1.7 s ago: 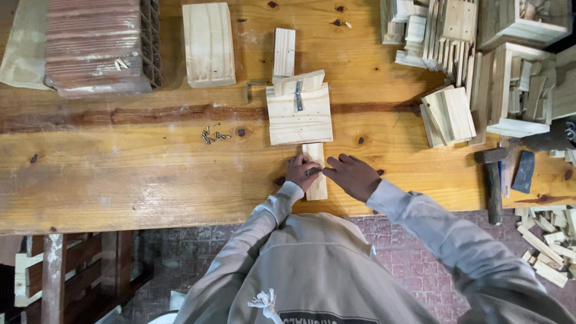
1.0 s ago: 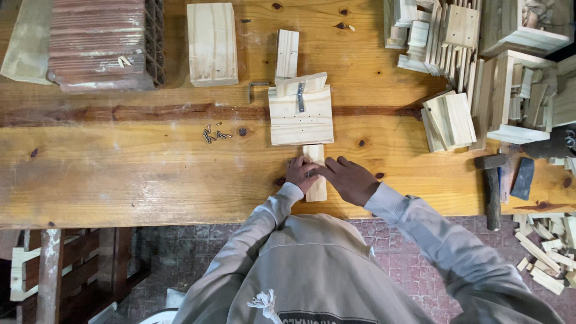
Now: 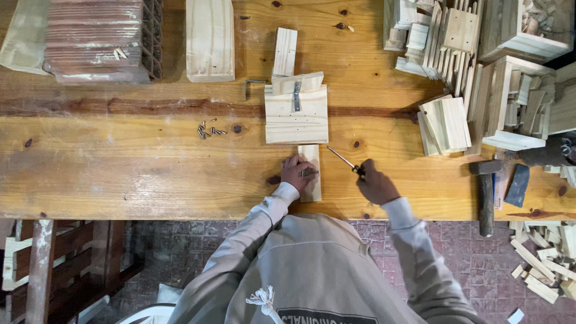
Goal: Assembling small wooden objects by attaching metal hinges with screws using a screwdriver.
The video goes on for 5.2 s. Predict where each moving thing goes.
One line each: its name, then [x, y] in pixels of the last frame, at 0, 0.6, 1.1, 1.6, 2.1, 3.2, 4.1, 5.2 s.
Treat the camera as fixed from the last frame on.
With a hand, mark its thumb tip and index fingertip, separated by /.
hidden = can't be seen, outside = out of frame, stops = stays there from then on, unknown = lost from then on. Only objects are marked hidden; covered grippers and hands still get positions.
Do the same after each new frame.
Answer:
black and yellow screwdriver: [349, 164] [313, 167] [323, 165] [331, 163] [326, 163] stops
metal angle bracket: [309, 172] [309, 174] [308, 173] [312, 179] [303, 175] [248, 156] [248, 105] [248, 79]
left hand: [316, 175]/[313, 170] [315, 179]/[311, 165] [315, 176]/[313, 167] [309, 172]/[307, 169] [302, 178]/[299, 167] [243, 157]/[240, 154] [247, 108]/[246, 106] [246, 86]/[241, 76]
right hand: [357, 181]/[362, 172] [315, 176]/[321, 171] [323, 173]/[327, 168] [332, 177]/[340, 168] [314, 180]/[313, 171] [264, 155]/[267, 152] [263, 126]/[262, 125] [294, 122]/[294, 123]

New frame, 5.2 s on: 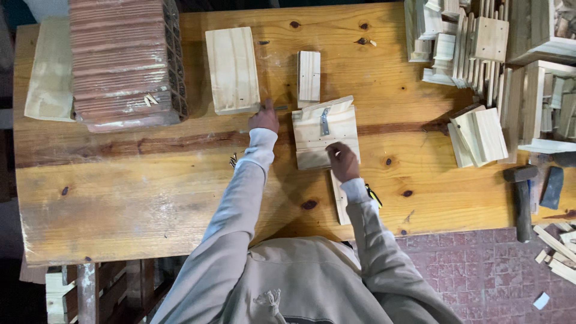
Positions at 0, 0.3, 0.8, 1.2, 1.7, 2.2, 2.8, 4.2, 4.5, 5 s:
black and yellow screwdriver: [372, 194] [372, 194] [372, 194] [372, 194] [372, 194] [372, 194] [372, 194] [363, 200] [380, 195] [342, 183]
small pine block with holes: [341, 199] [341, 199] [343, 193] [371, 92] [344, 66] [332, 69] stops
pine block with attached metal bracket: [327, 108] [327, 108] [327, 108] [327, 108] [327, 108] [327, 108] [321, 119] [315, 174] stops
left hand: [275, 115]/[270, 105] [302, 150]/[297, 142] [312, 174]/[319, 156] [312, 194]/[316, 162] [319, 204]/[317, 170] [314, 198]/[314, 175] [316, 194]/[317, 171] [314, 176]/[311, 165] [313, 174]/[310, 167] [318, 177]/[310, 168]
right hand: [329, 149]/[327, 149] [356, 156]/[368, 152] [336, 214]/[350, 200] [356, 111]/[377, 104] [336, 80]/[354, 68] [331, 88]/[342, 76] [324, 126]/[323, 99] [367, 209]/[371, 199] [377, 194]/[382, 188] [337, 173]/[346, 171]

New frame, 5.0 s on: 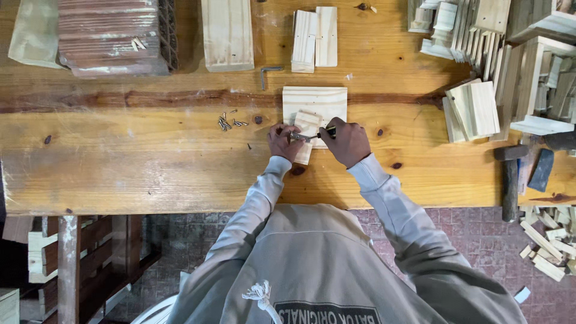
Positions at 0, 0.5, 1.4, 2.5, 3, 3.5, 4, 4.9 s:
black and yellow screwdriver: [324, 133] [323, 133] [306, 139] hidden hidden hidden hidden hidden
left hand: [304, 141]/[297, 132] [302, 142]/[296, 133] [304, 142]/[297, 133] [314, 138]/[309, 136] [317, 138]/[310, 131] [311, 136]/[305, 137] [310, 134]/[304, 135] [309, 136]/[308, 133]
right hand: [321, 131]/[332, 131] [321, 130]/[331, 130] [327, 141]/[316, 140] [312, 130]/[318, 125] [313, 127]/[318, 121] [305, 128]/[321, 136] [308, 129]/[318, 130] [310, 136]/[308, 120]

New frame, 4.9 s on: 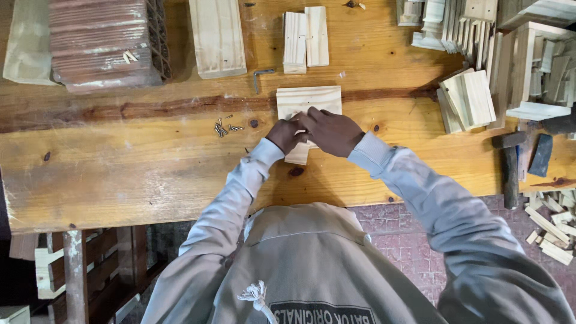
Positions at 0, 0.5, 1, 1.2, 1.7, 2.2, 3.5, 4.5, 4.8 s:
right hand: [309, 135]/[306, 119] [312, 133]/[312, 123] [310, 128]/[321, 130] [306, 132]/[319, 130] [309, 140]/[307, 139] [301, 128]/[322, 131] [309, 128]/[319, 119] [313, 132]/[317, 121] [308, 132]/[304, 121]

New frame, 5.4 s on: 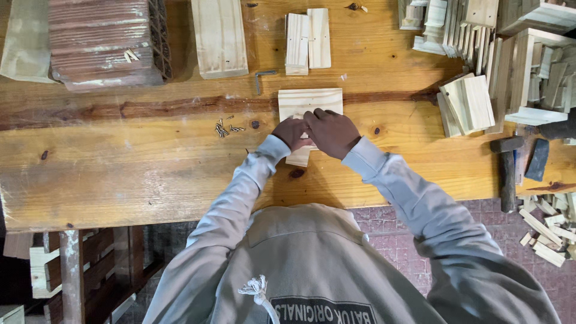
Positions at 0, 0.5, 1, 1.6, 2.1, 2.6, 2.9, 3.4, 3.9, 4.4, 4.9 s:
left hand: [315, 142]/[306, 137] [303, 135]/[300, 133] [300, 137]/[298, 134] [300, 139]/[296, 135] [301, 137]/[293, 138] [306, 137]/[296, 137] [304, 132]/[298, 125] [304, 140]/[293, 136] [300, 137]/[292, 134] [302, 135]/[298, 126] [307, 137]/[304, 133]
right hand: [310, 131]/[314, 125] [302, 126]/[305, 114] [300, 121]/[311, 121] [298, 123]/[308, 123] [297, 137]/[293, 128] [298, 134]/[303, 121] [293, 131]/[303, 124] [297, 140]/[292, 125] [296, 138]/[295, 120] [297, 128]/[306, 120] [299, 136]/[310, 126]

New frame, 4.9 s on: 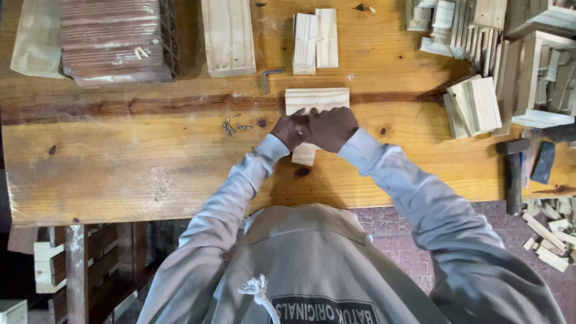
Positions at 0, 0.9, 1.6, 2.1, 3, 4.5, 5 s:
left hand: [314, 135]/[310, 132] [303, 134]/[294, 135] [312, 133]/[310, 126] [314, 138]/[308, 126] [310, 138]/[307, 131] [315, 141]/[309, 124] [301, 142]/[303, 134]
right hand: [307, 133]/[317, 123] [304, 135]/[303, 116] [318, 131]/[313, 122] [310, 135]/[314, 120] [309, 136]/[306, 119] [308, 131]/[307, 120] [351, 111]/[352, 121]

